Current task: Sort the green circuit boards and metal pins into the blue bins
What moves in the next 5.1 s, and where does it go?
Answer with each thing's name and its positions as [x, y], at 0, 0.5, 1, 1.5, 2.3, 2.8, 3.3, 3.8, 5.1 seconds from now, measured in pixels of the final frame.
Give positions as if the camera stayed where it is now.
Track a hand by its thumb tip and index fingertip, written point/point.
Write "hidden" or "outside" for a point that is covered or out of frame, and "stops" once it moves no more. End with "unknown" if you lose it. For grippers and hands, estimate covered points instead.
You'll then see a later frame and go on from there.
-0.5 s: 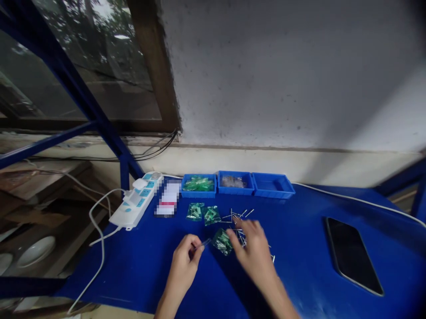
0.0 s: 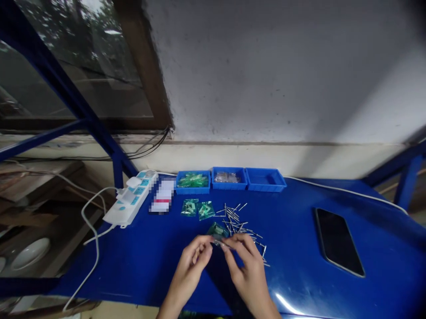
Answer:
small clear plastic bag: [218, 240] [220, 253] [300, 197] hidden hidden hidden hidden hidden hidden
pile of metal pins: [240, 228] [240, 228] [240, 228] [240, 228] [224, 224] [218, 219] [231, 226] [239, 230] [232, 229]
packet of green circuit boards: [217, 231] [217, 231] [217, 231] [217, 231] [209, 232] [200, 223] [189, 220] [193, 221] [193, 221]
left hand: [212, 246]/[216, 243] [206, 253]/[218, 251] [208, 240]/[208, 231] [187, 234]/[192, 227] [191, 234]/[196, 226] [208, 242]/[212, 232] [226, 229]/[219, 210] [239, 220]/[237, 206] [219, 206]/[224, 198]
right hand: [225, 249]/[220, 242] [230, 243]/[222, 249] [296, 208]/[302, 206] [246, 226]/[245, 214] [221, 243]/[215, 206] [214, 230]/[211, 208] [231, 248]/[226, 208] [228, 238]/[227, 199] [223, 243]/[221, 203]

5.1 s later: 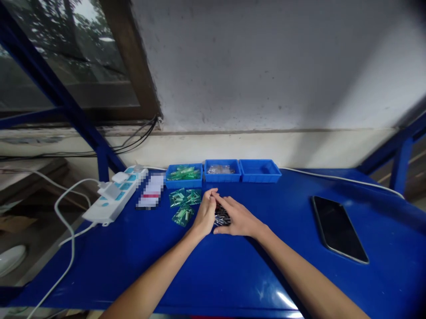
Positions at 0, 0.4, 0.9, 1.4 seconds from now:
left hand: [210, 195]/[215, 189] [196, 190]/[204, 185] [203, 184]/[211, 188] [211, 193]/[215, 195]
right hand: [215, 236]/[212, 194] [212, 233]/[208, 210] [213, 228]/[213, 215] [213, 226]/[213, 217]

